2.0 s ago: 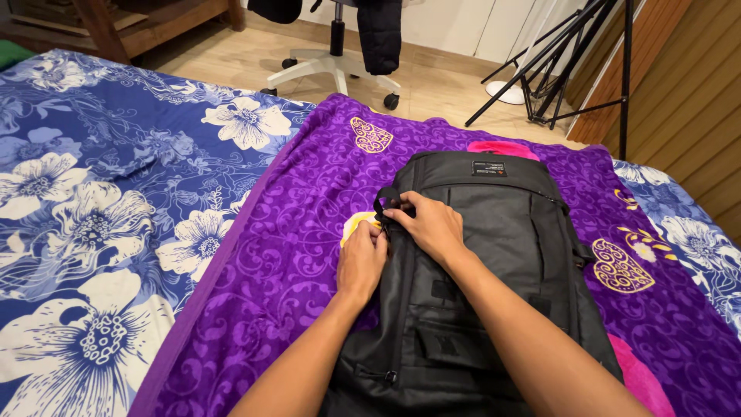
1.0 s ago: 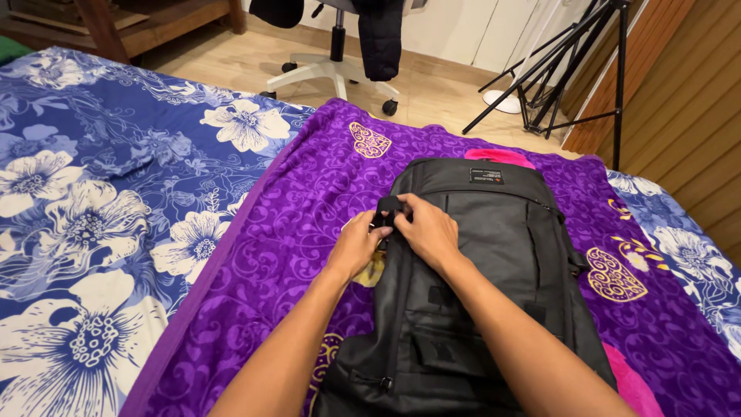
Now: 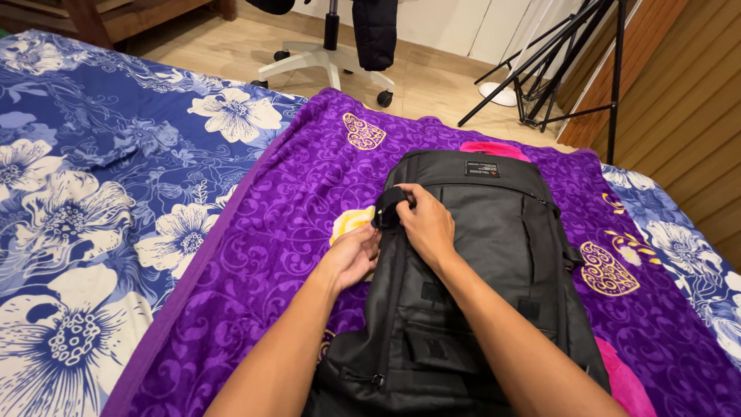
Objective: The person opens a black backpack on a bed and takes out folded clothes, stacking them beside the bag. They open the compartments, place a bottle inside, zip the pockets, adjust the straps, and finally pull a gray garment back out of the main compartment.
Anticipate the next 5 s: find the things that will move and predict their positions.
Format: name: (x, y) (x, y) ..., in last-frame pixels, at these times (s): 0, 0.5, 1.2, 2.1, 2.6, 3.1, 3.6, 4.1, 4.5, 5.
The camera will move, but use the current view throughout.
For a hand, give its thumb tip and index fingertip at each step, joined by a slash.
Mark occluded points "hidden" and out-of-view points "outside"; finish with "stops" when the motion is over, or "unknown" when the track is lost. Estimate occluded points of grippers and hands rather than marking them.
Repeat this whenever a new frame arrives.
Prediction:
black backpack: (472, 294) (474, 295) (473, 294) (475, 294) (474, 294) (474, 308) (498, 326) (479, 311) (484, 315) (507, 307)
left hand: (371, 229)/(375, 226) (373, 230)/(378, 223) (375, 226)/(377, 222) (325, 232)/(328, 227) (292, 224)/(291, 219) (411, 235)/(396, 197) (486, 317)/(478, 273) (446, 304)/(414, 252) (425, 295)/(375, 294) (443, 320)/(408, 335)
right hand: (403, 201)/(402, 186) (398, 207)/(395, 191) (379, 223)/(389, 214) (374, 238)/(381, 211) (373, 234)/(381, 210) (464, 227)/(472, 201) (532, 407)/(524, 351) (517, 315)/(546, 279) (603, 395)/(569, 404) (615, 358)/(599, 353)

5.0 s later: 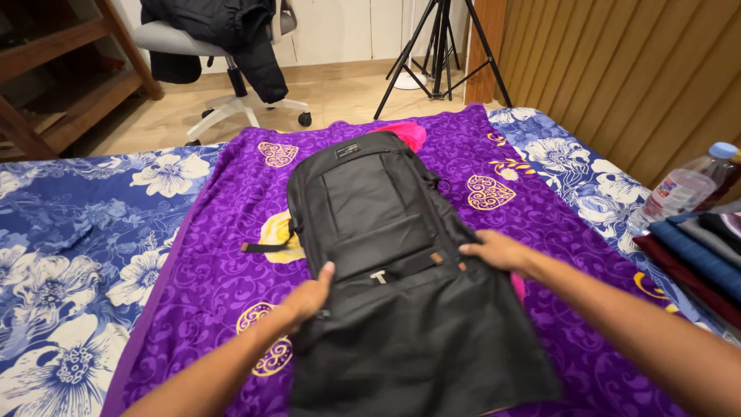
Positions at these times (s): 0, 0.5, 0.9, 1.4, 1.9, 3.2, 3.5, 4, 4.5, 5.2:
black backpack: (384, 243) (428, 246) (429, 248) (433, 254) (438, 249) (439, 249) (435, 236) (431, 234) (432, 229) (436, 243)
left hand: (330, 266)/(322, 292) (413, 293)/(433, 326) (421, 306)/(407, 302) (443, 345)/(431, 332) (437, 338)/(436, 329) (343, 242)/(337, 242) (344, 245)/(335, 243) (302, 205)/(295, 206) (296, 186)/(288, 190) (300, 186)/(299, 197)
right hand: (463, 249)/(461, 252) (502, 213)/(513, 206) (466, 282)/(463, 273) (453, 359)/(452, 332) (440, 358)/(458, 332) (354, 264)/(363, 247) (357, 254)/(371, 243) (360, 243)/(374, 246) (362, 235)/(371, 239) (506, 231)/(519, 233)

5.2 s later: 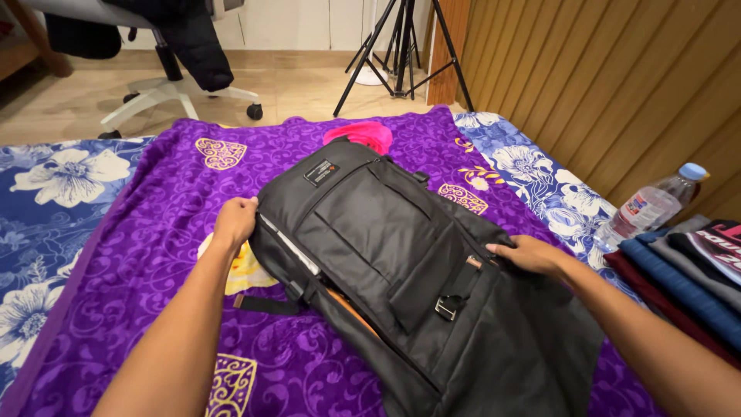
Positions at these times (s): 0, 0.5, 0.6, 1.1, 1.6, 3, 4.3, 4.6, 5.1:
black backpack: (417, 261) (408, 258) (397, 257) (348, 281) (347, 371) outside (427, 409) (417, 413) (380, 365)
gray garment: hidden hidden hidden hidden hidden (389, 315) (394, 326) (375, 339) outside
left hand: (256, 198)/(256, 211) (212, 223)/(212, 236) (184, 244)/(186, 258) (135, 326)/(124, 335) (276, 353)/(282, 339) (388, 296)/(345, 288) (382, 300)/(386, 299) (337, 325)/(342, 327) outside/(273, 386)
right hand: (493, 248)/(505, 247) (478, 213)/(480, 210) (459, 203)/(461, 200) (363, 195)/(372, 166) (357, 351)/(357, 315) (369, 300)/(378, 282) (370, 292)/(375, 274) (377, 303)/(382, 283) (379, 313)/(378, 300)

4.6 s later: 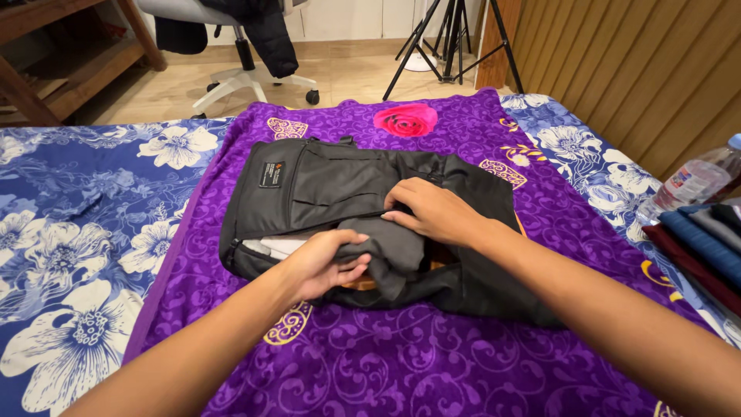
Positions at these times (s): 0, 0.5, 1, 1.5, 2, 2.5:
black backpack: (382, 208) (376, 220) stops
gray garment: (388, 251) (343, 289) (375, 168) (388, 210) (383, 201) (390, 218)
left hand: (360, 238)/(364, 241) (289, 286)/(313, 265) (337, 195)/(341, 181) (364, 210)/(339, 178) (389, 184)/(370, 187) (366, 216)/(361, 201)
right hand: (389, 220)/(394, 208) (393, 237)/(394, 230) (420, 156)/(379, 172) (415, 179)/(387, 192) (400, 199)/(398, 170) (406, 203)/(406, 200)

